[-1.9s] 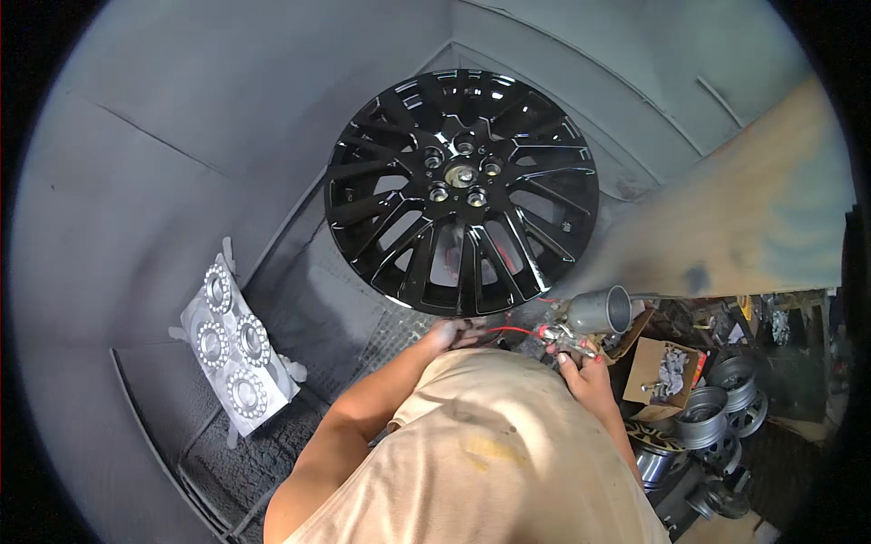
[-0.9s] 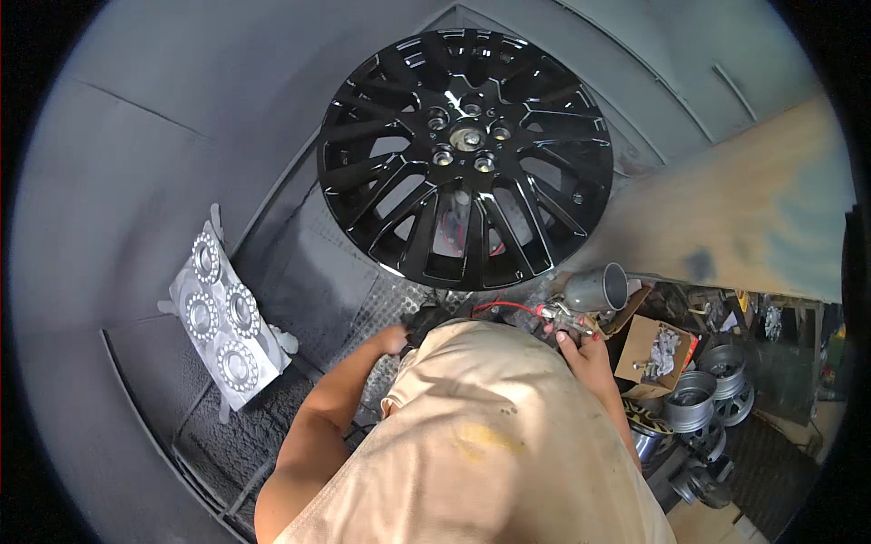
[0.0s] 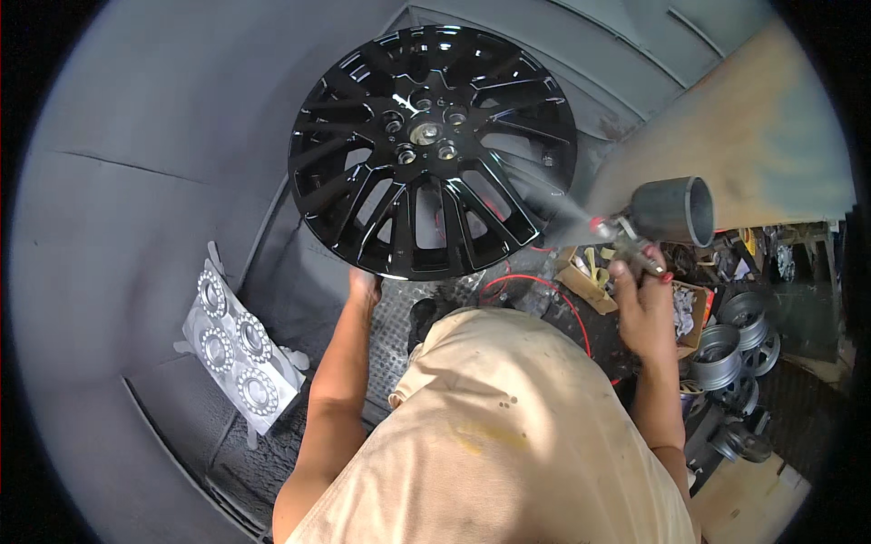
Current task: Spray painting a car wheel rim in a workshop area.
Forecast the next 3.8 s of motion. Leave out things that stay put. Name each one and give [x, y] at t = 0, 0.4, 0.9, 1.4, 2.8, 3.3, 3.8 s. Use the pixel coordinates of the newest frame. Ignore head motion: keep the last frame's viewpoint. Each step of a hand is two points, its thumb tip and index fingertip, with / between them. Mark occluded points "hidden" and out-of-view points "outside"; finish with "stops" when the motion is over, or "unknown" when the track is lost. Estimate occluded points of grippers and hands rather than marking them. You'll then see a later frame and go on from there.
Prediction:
paint spray gun with grey cup: [640, 231] [594, 262] [590, 273] [657, 237] [640, 258] [659, 238] [619, 256]
left hand: [369, 243]/[378, 239] [392, 265]/[401, 260] [443, 284]/[448, 283] [372, 263]/[382, 259] [382, 260]/[394, 258] [422, 280]/[432, 278] [410, 278]/[417, 275]
right hand: [623, 265]/[624, 253] [579, 314]/[579, 289] [577, 321]/[572, 297] [633, 267]/[631, 255] [616, 294]/[617, 275] [634, 265]/[634, 252] [595, 293]/[596, 271]

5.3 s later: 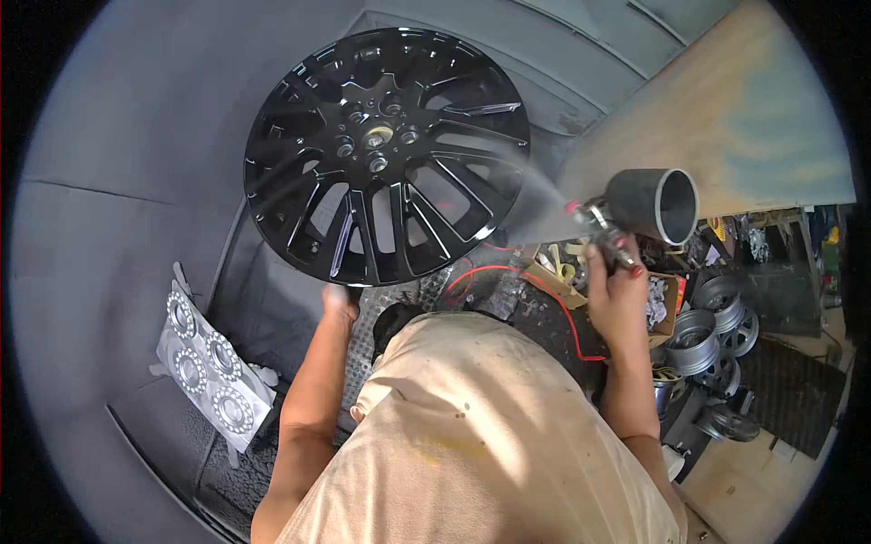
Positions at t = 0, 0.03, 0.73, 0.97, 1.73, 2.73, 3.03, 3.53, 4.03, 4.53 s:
paint spray gun with grey cup: [619, 222] [628, 221] [631, 232] [592, 259] [554, 249] [600, 239] [593, 256] [621, 232] [535, 270] [581, 260]
left hand: [346, 268]/[353, 264] [348, 266]/[356, 263] [410, 298]/[415, 284] [383, 289]/[390, 280] [390, 283]/[397, 277] [356, 268]/[369, 265] [383, 285]/[391, 280] [348, 271]/[360, 266] [380, 283]/[388, 279] [358, 275]/[366, 273]
right hand: [588, 258]/[589, 241] [601, 248]/[603, 234] [601, 259]/[602, 248] [570, 294]/[569, 281] [529, 292]/[531, 267] [575, 274]/[576, 256] [572, 292]/[575, 278] [593, 263]/[597, 251] [517, 317]/[513, 292] [561, 301]/[563, 284]

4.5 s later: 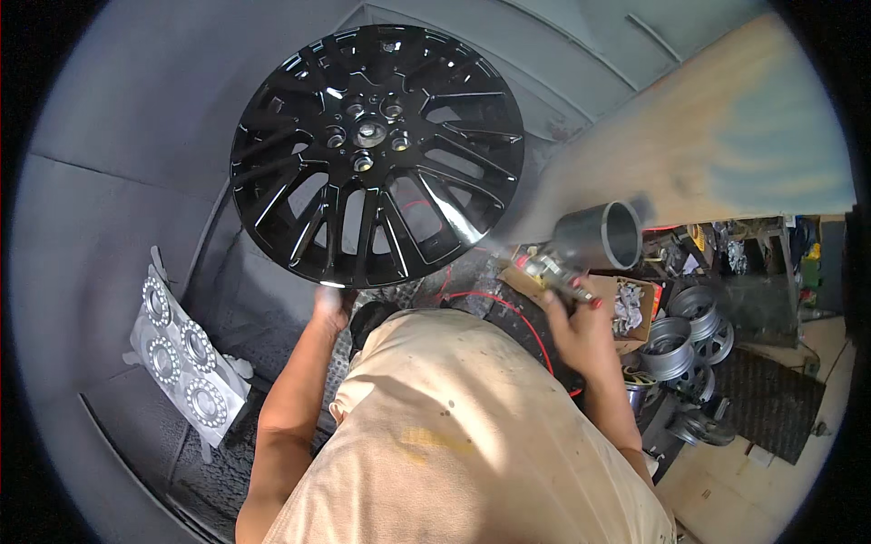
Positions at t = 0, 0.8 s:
paint spray gun with grey cup: [570, 257] [521, 244]
left hand: [339, 266]/[347, 264] [357, 288]/[358, 279]
right hand: [549, 297]/[551, 280] [515, 290]/[515, 272]

